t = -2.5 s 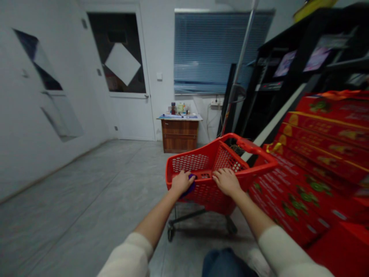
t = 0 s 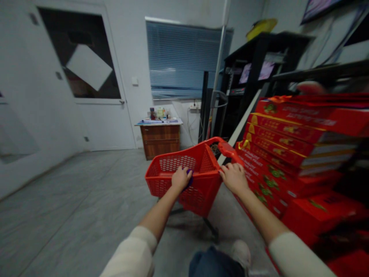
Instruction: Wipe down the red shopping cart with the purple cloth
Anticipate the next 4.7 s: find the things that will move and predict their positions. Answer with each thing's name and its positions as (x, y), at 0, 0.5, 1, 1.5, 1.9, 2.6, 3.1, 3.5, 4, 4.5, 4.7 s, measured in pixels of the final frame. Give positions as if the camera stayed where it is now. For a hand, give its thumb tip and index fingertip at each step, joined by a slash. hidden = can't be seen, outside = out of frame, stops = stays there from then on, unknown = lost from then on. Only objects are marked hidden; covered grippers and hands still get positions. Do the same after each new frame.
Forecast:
red shopping cart: (195, 178) (195, 177) (194, 174) (192, 173) (190, 173) (189, 173) (189, 172) (190, 174) (191, 177) (193, 180) (192, 182)
purple cloth: (190, 178) (193, 175) (191, 175) (196, 173) (207, 170) (207, 167) (205, 168) (205, 173) (199, 175) (209, 180) (203, 185)
left hand: (192, 171)/(189, 170) (197, 169)/(194, 168) (194, 166)/(192, 167) (199, 167)/(198, 165) (209, 167)/(207, 164) (210, 165)/(207, 163) (208, 163)/(205, 162) (208, 164)/(205, 162) (202, 163)/(200, 162) (213, 170)/(212, 168) (208, 173)/(207, 172)
right hand: (220, 170)/(221, 168) (216, 172)/(219, 171) (220, 170)/(219, 168) (220, 169)/(218, 171) (223, 168)/(219, 166) (225, 166)/(219, 162) (222, 165)/(218, 160) (221, 167)/(217, 161) (219, 168)/(217, 161) (218, 174)/(216, 164) (223, 174)/(217, 164)

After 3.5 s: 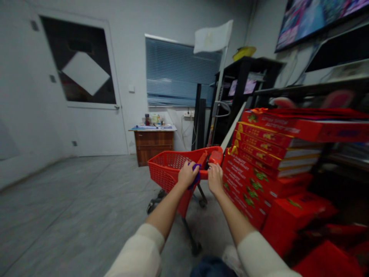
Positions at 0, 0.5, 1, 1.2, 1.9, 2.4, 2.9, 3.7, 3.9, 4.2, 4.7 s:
red shopping cart: (182, 176) (183, 179) (184, 181) (183, 182) (186, 185) (185, 173) (187, 172) (187, 173) (186, 173) stops
purple cloth: (196, 175) (191, 177) (199, 181) (193, 185) (187, 182) (169, 168) (182, 159) (188, 164) (172, 166) (190, 162) (186, 165)
left hand: (198, 167)/(196, 165) (193, 165)/(191, 165) (203, 171)/(202, 170) (198, 174)/(198, 174) (190, 180)/(185, 178) (181, 164)/(174, 163) (185, 161)/(181, 159) (190, 166)/(188, 161) (175, 162)/(174, 158) (191, 165)/(189, 160) (186, 164)/(187, 159)
right hand: (210, 169)/(207, 164) (209, 170)/(207, 164) (207, 175)/(205, 166) (211, 174)/(207, 166) (203, 171)/(201, 164) (193, 167)/(193, 160) (198, 166)/(196, 161) (202, 168)/(198, 161) (203, 167)/(200, 162) (201, 167)/(198, 164) (198, 169)/(197, 163)

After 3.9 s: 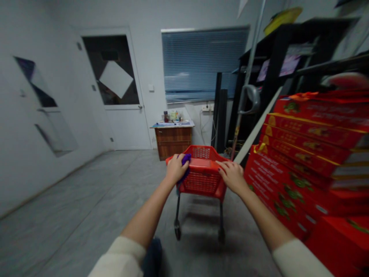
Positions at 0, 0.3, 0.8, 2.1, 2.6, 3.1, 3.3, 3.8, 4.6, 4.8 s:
red shopping cart: (201, 172) (200, 171) (199, 171) (207, 171) (205, 171) (203, 171) (203, 171) (201, 174) (195, 176) (192, 175)
purple cloth: (186, 164) (205, 161) (201, 164) (199, 165) (197, 166) (184, 162) (182, 161) (172, 166) (173, 177) (171, 172)
left hand: (189, 161)/(188, 156) (205, 164)/(204, 159) (201, 163)/(201, 157) (199, 167)/(201, 161) (197, 168)/(200, 161) (188, 168)/(186, 159) (186, 168)/(186, 158) (180, 172)/(177, 164) (175, 181)/(180, 174) (175, 174)/(170, 165)
right hand: (220, 168)/(216, 162) (218, 168)/(214, 163) (213, 169)/(213, 162) (213, 172)/(214, 163) (207, 171)/(208, 165) (204, 170)/(204, 166) (201, 171)/(203, 166) (197, 171)/(195, 172) (190, 170)/(188, 168) (194, 175)/(192, 168)

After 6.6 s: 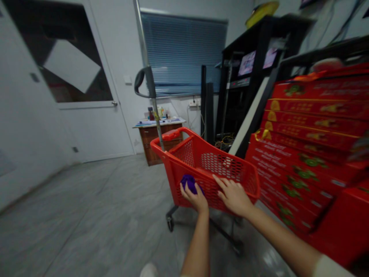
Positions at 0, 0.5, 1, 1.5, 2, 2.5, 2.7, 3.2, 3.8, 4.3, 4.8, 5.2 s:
red shopping cart: (206, 174) (205, 175) (203, 173) (203, 173) (202, 170) (202, 170) (202, 169) (201, 167) (202, 165) (202, 164) (201, 167) (203, 168)
purple cloth: (190, 185) (188, 188) (202, 185) (210, 190) (218, 192) (225, 197) (213, 194) (214, 192) (209, 185) (202, 199) (187, 194) (193, 197)
left hand: (196, 185)/(188, 182) (188, 187)/(181, 185) (205, 187)/(199, 180) (212, 191)/(207, 185) (222, 197)/(219, 189) (232, 204)/(234, 198) (215, 198)/(214, 190) (216, 193)/(212, 186) (209, 185)/(204, 179) (199, 198)/(194, 192) (183, 191)/(179, 189) (194, 195)/(187, 193)
right hand: (219, 190)/(213, 175) (223, 196)/(217, 178) (231, 200)/(224, 180) (232, 201)/(226, 181) (241, 194)/(231, 185) (236, 190)/(228, 187) (234, 189)/(227, 187) (228, 188)/(222, 187) (230, 190)/(224, 185) (212, 192)/(211, 185) (215, 188)/(215, 190) (207, 189)/(209, 188)

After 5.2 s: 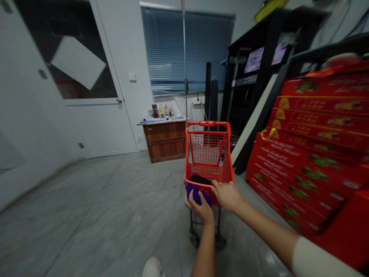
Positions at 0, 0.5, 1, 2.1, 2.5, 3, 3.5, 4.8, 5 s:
red shopping cart: (208, 165) (210, 166) (212, 165) (213, 166) (216, 169) (224, 167) (239, 174) (234, 174) (234, 174)
purple cloth: (198, 195) (199, 193) (201, 198) (187, 191) (183, 200) (196, 196) (201, 189) (214, 194) (211, 191)
left hand: (198, 193)/(192, 190) (201, 193)/(196, 189) (200, 196)/(194, 193) (185, 187)/(179, 185) (182, 199)/(175, 197) (200, 197)/(198, 192) (206, 193)/(206, 187) (219, 198)/(222, 192) (218, 196)/(222, 190)
right hand: (212, 187)/(214, 186) (211, 190)/(204, 184) (216, 187)/(208, 183) (209, 194)/(202, 185) (215, 181)/(211, 180) (203, 179)/(202, 178) (216, 177)/(212, 177) (235, 174)/(231, 174) (235, 174)/(231, 174)

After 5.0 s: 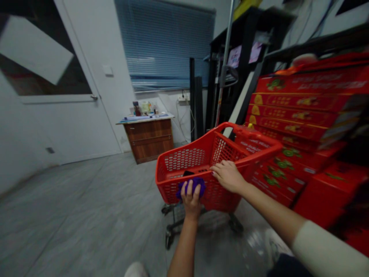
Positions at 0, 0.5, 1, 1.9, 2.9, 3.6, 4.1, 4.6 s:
red shopping cart: (212, 170) (211, 170) (207, 170) (216, 174) (221, 176) (212, 176) (212, 176) (221, 178)
purple cloth: (191, 189) (204, 189) (219, 194) (201, 174) (213, 175) (227, 171) (222, 171) hidden
left hand: (198, 192)/(202, 186) (208, 195)/(214, 190) (230, 201)/(235, 197) (204, 172)/(198, 168) (216, 167)/(208, 165) (228, 164)/(222, 162) (223, 162)/(218, 161) unknown
right hand: (212, 170)/(210, 170) (227, 167)/(224, 165) (229, 168)/(228, 169) (228, 171)/(225, 171) (233, 173)/(224, 167) (266, 153)/(260, 155) (264, 156)/(259, 158) (263, 158)/(261, 158)

